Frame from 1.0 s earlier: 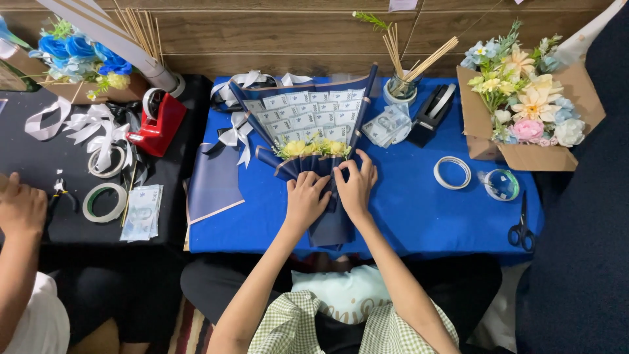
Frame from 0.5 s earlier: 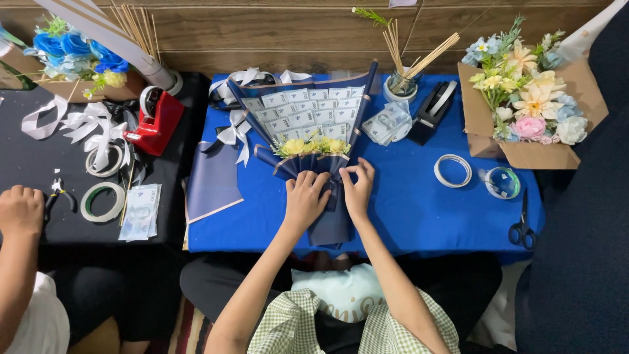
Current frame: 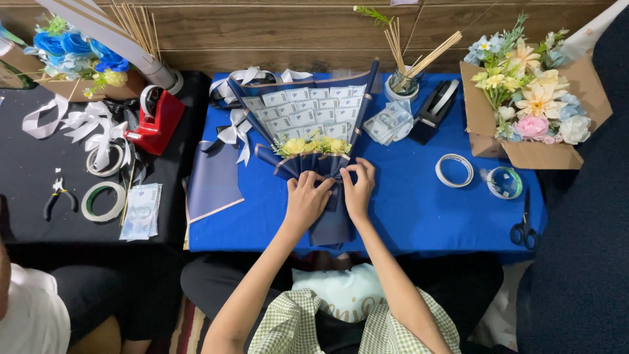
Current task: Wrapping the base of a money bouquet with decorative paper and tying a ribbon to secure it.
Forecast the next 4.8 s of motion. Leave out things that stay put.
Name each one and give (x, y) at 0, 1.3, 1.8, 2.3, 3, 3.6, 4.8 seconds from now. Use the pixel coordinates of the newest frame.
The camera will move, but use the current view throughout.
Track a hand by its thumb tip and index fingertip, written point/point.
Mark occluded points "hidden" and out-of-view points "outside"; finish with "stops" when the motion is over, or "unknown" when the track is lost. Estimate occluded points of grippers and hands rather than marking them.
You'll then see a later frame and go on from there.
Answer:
right hand: (342, 168)/(347, 172) (347, 169)/(353, 172) (338, 180)/(350, 181) (338, 185)/(348, 183) (338, 183)/(347, 181) (338, 184)/(347, 179) (334, 196)/(335, 181)

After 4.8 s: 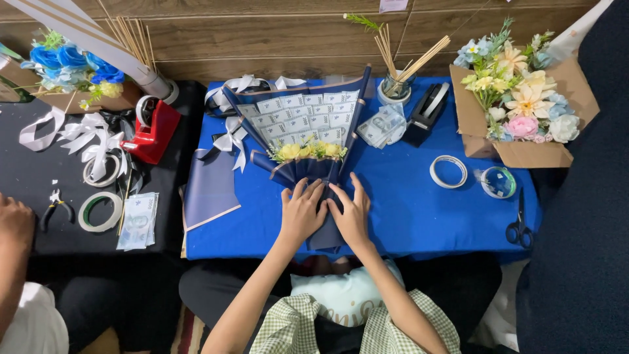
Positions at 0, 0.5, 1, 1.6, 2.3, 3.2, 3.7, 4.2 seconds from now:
left hand: (324, 200)/(323, 186) (325, 198)/(323, 182) (323, 198)/(323, 184) (318, 196)/(320, 174) (320, 180)/(315, 166) (320, 183)/(318, 159) (327, 190)/(323, 184) (326, 189)/(325, 188)

